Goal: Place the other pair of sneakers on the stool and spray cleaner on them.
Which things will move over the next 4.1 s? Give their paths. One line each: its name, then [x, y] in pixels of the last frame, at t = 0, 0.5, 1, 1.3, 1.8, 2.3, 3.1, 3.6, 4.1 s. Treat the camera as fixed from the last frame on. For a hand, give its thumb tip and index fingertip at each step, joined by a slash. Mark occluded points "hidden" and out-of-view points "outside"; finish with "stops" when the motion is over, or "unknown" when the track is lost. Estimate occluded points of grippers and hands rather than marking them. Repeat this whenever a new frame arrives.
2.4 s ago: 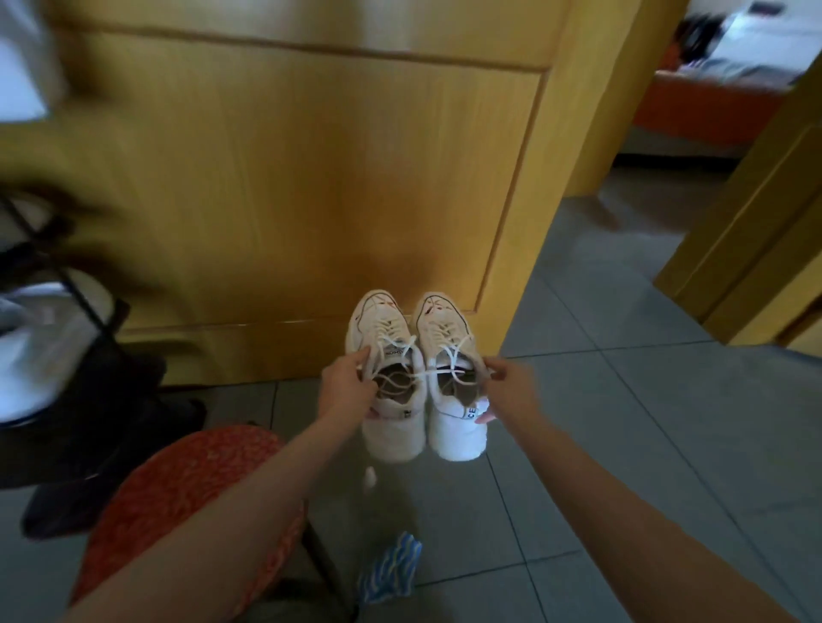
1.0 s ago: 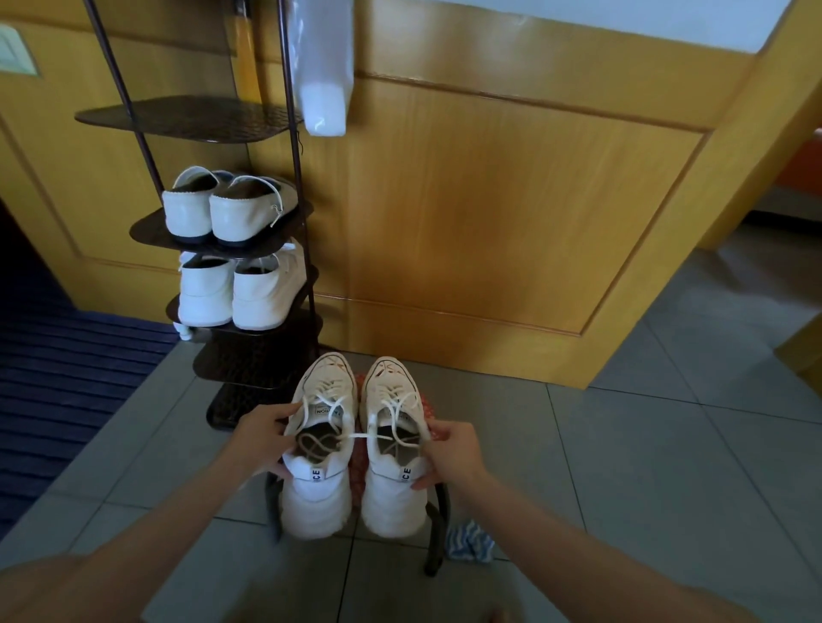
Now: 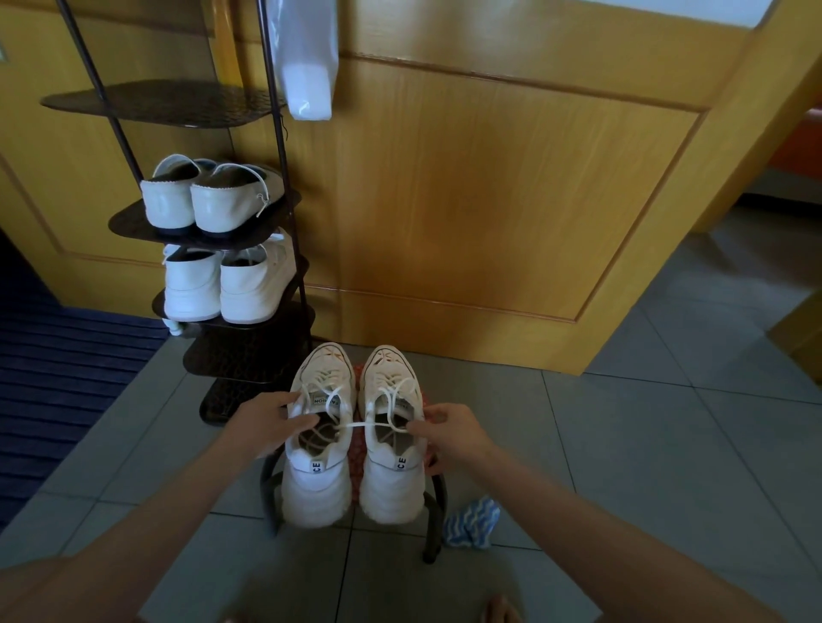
blue and white striped cloth: [471, 524] [471, 524] [471, 524] [471, 524] [483, 521] [485, 468] [407, 315] [364, 328] [351, 340]
small spray bottle: [460, 445] [460, 445] [460, 445] [460, 445] [463, 443] [493, 407] [476, 290] [436, 305] [430, 326]
left hand: [316, 417]/[308, 402] [433, 354]/[434, 343] [471, 391]/[479, 388] [464, 428]/[457, 416] [487, 518]/[469, 500] [479, 452]/[474, 453] [407, 287]/[406, 274] [367, 301]/[372, 297] [355, 315]/[361, 309]
right hand: [406, 425]/[417, 417] [501, 398]/[499, 394] [506, 441]/[506, 425] [471, 448]/[472, 427] [463, 444]/[460, 437] [493, 409]/[490, 404] [477, 278]/[454, 273] [435, 289]/[413, 285] [420, 323]/[410, 300]

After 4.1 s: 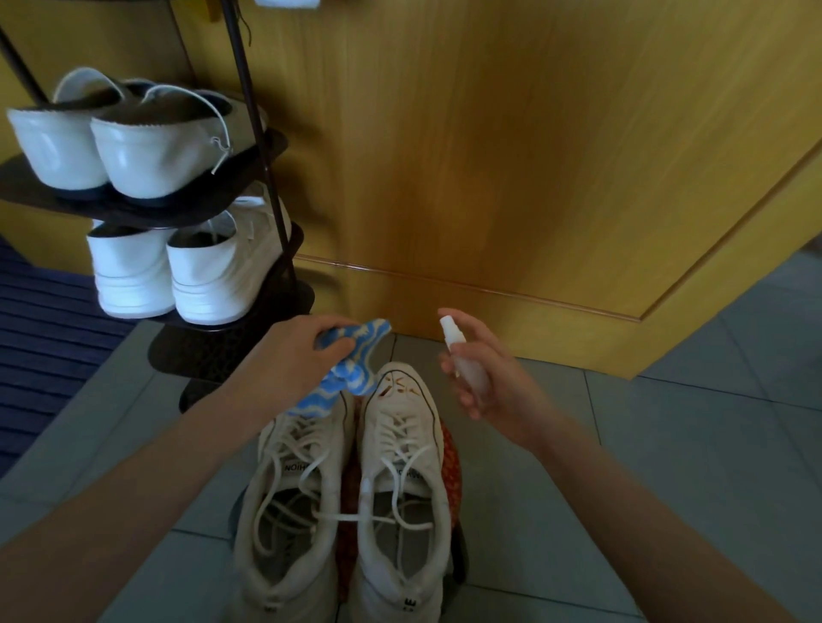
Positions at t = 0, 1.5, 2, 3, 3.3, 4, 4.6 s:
blue and white striped cloth: [347, 364] [315, 355] [314, 353] [301, 339] [298, 338] [253, 332] [226, 342]
small spray bottle: [464, 353] [401, 352] [447, 360] [416, 357] [402, 354] [341, 333] [314, 335]
left hand: [353, 332]/[363, 319] [317, 319]/[327, 309] [315, 317]/[325, 306] [298, 301]/[309, 290] [298, 301]/[307, 289] [253, 291]/[263, 282] [224, 304]/[233, 301]
right hand: [449, 349]/[435, 312] [408, 356]/[369, 336] [443, 371]/[419, 345] [414, 368]/[384, 342] [405, 362]/[376, 345] [339, 344]/[313, 321] [319, 348]/[281, 325]

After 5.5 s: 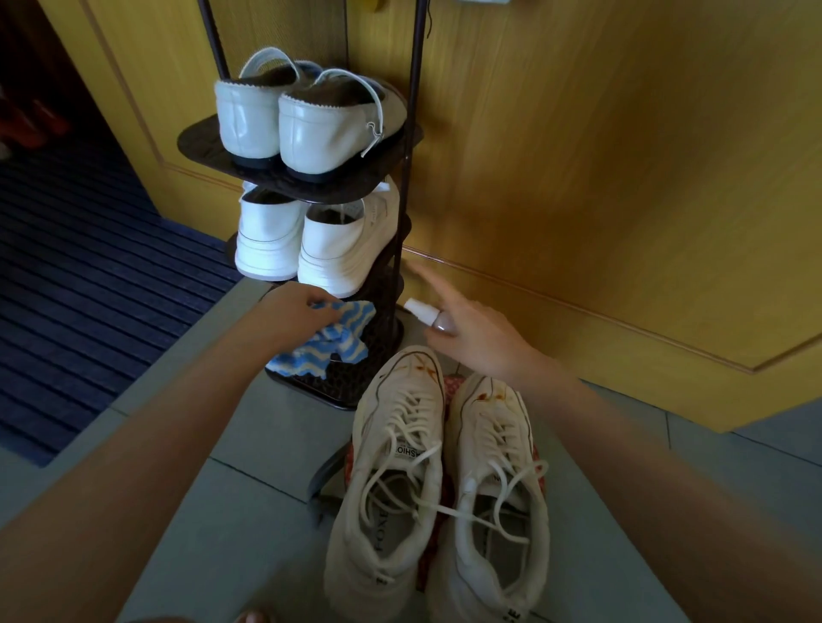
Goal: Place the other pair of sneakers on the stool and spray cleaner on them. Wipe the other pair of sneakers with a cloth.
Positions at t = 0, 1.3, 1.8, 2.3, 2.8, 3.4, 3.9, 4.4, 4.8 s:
blue and white striped cloth: [330, 339] [343, 343] [357, 341] [373, 336] [514, 345] [580, 393] [594, 392] [586, 380] [583, 372]
small spray bottle: [430, 316] hidden hidden [512, 320] [625, 413] [581, 524] [566, 528] stops
left hand: [339, 307]/[340, 299] [351, 311]/[355, 304] [365, 311]/[371, 304] [381, 306]/[388, 299] [539, 312]/[543, 305] [610, 382]/[610, 374] [627, 376]/[628, 368] [624, 354]/[623, 347] [557, 354]/[568, 337]
right hand: [425, 330]/[410, 272] [441, 314]/[482, 348] [433, 304]/[462, 344] [487, 318]/[489, 327] [606, 411]/[598, 401] [569, 526]/[570, 510] [577, 522]/[595, 498] [641, 413]/[630, 393] [575, 356]/[578, 327]

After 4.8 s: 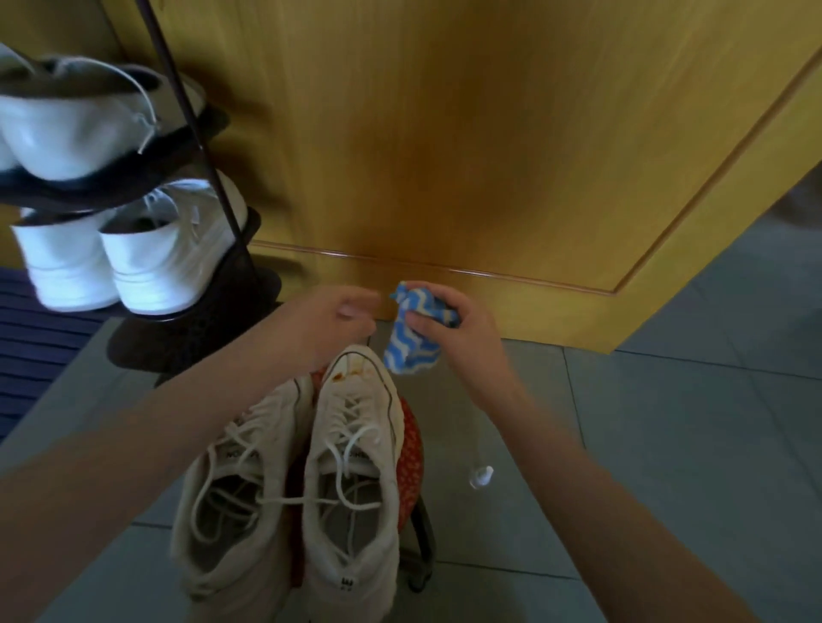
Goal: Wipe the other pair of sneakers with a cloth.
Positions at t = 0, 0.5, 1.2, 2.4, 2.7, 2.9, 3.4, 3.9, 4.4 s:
blue and white striped cloth: [417, 329] [341, 368] [357, 363] [371, 365] [347, 337] [394, 366] [344, 353] [349, 339] [398, 359]
left hand: [379, 317]/[393, 299] [375, 416]/[325, 424] [368, 414]/[323, 430] [368, 413]/[344, 407] [367, 412]/[350, 394] [370, 414]/[348, 405] [369, 415]/[338, 421] [367, 412]/[333, 427] [369, 415]/[344, 397]
right hand: [405, 316]/[406, 286] [335, 372]/[329, 348] [372, 376]/[349, 353] [375, 369]/[364, 361] [346, 324]/[344, 343] [378, 341]/[379, 362] [366, 375]/[340, 359] [369, 340]/[340, 337] [394, 348]/[378, 337]

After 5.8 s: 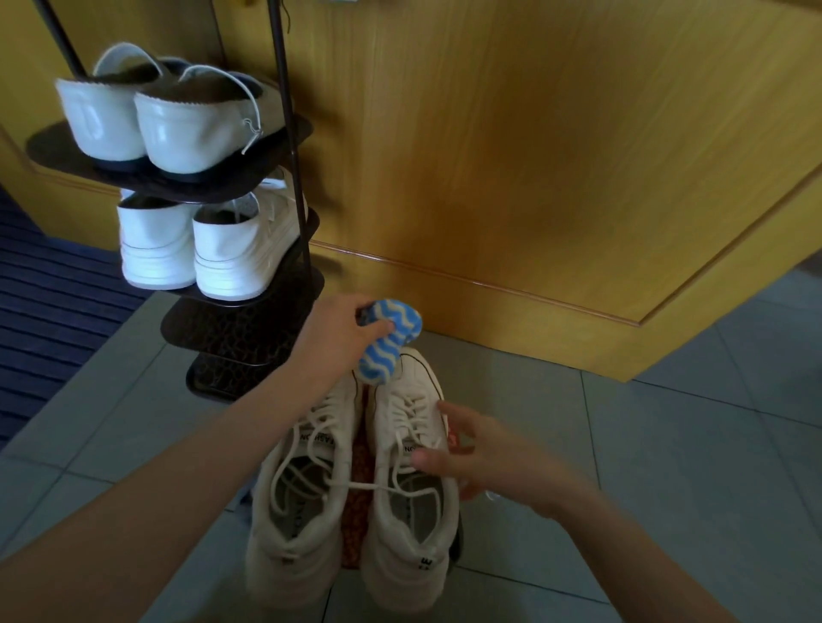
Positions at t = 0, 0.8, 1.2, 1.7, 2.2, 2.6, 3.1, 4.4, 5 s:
white sneaker (right foot): [411, 475] [439, 482] [435, 481] [422, 475] [438, 476] [435, 478] [441, 485] [433, 460] [432, 471]
blue and white striped cloth: [389, 337] [416, 365] [425, 371] [422, 373] [455, 356] [434, 373] [419, 445] [418, 311] [421, 338]
left hand: [392, 316]/[382, 299] [418, 342]/[402, 337] [424, 355]/[404, 377] [419, 362]/[401, 380] [440, 340]/[464, 331] [421, 371]/[434, 351] [418, 433]/[427, 430] [426, 301]/[421, 286] [442, 387]/[417, 391]
right hand: [408, 463]/[419, 405] [481, 464]/[463, 429] [462, 418]/[442, 429] [399, 439]/[449, 402] [449, 458]/[474, 399] [454, 456]/[474, 403] [457, 460]/[468, 406] [426, 428]/[450, 374] [415, 332]/[416, 307]

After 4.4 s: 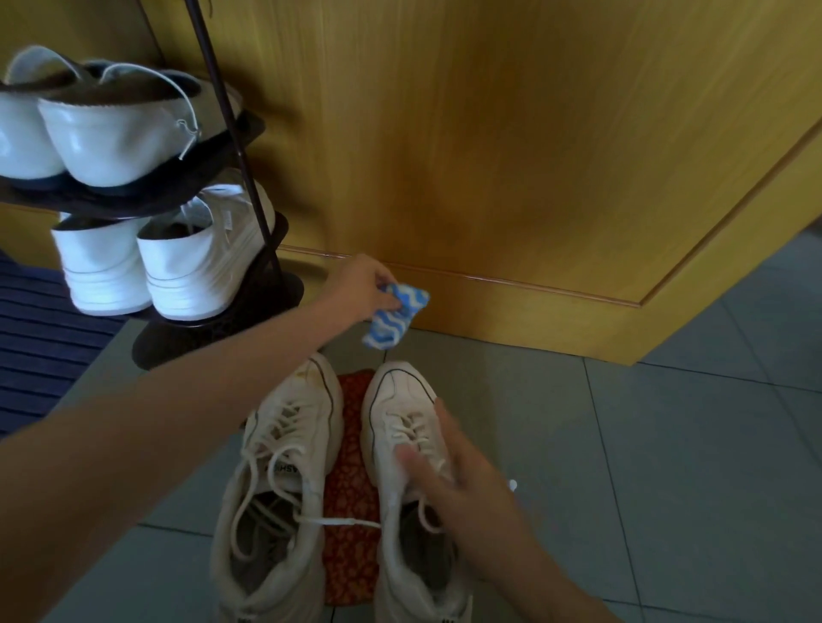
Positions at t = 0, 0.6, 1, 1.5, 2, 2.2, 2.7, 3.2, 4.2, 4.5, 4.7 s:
white sneaker (right foot): [411, 486] [418, 491] [406, 496] [406, 507] [401, 504] [400, 505] [398, 517] stops
blue and white striped cloth: [396, 315] [400, 343] [432, 384] [446, 378] [460, 455] [481, 458] [422, 401] [497, 453] [440, 397] [460, 463] [449, 401]
left hand: [402, 303]/[397, 287] [424, 397]/[398, 402] [419, 411]/[394, 410] [417, 406]/[405, 395] [413, 404]/[406, 397] [415, 399]/[403, 399] [443, 478]/[419, 435] [481, 489]/[416, 455] [429, 484]/[394, 412] [430, 480]/[396, 408] [429, 481]/[397, 400]
right hand: [398, 452]/[428, 383] [392, 338]/[392, 310] [437, 376]/[414, 365] [455, 375]/[434, 348] [464, 477]/[443, 443] [488, 448]/[474, 418] [439, 425]/[425, 410] [497, 448]/[484, 436] [454, 409]/[445, 398] [453, 481]/[445, 484] [454, 413]/[446, 406]

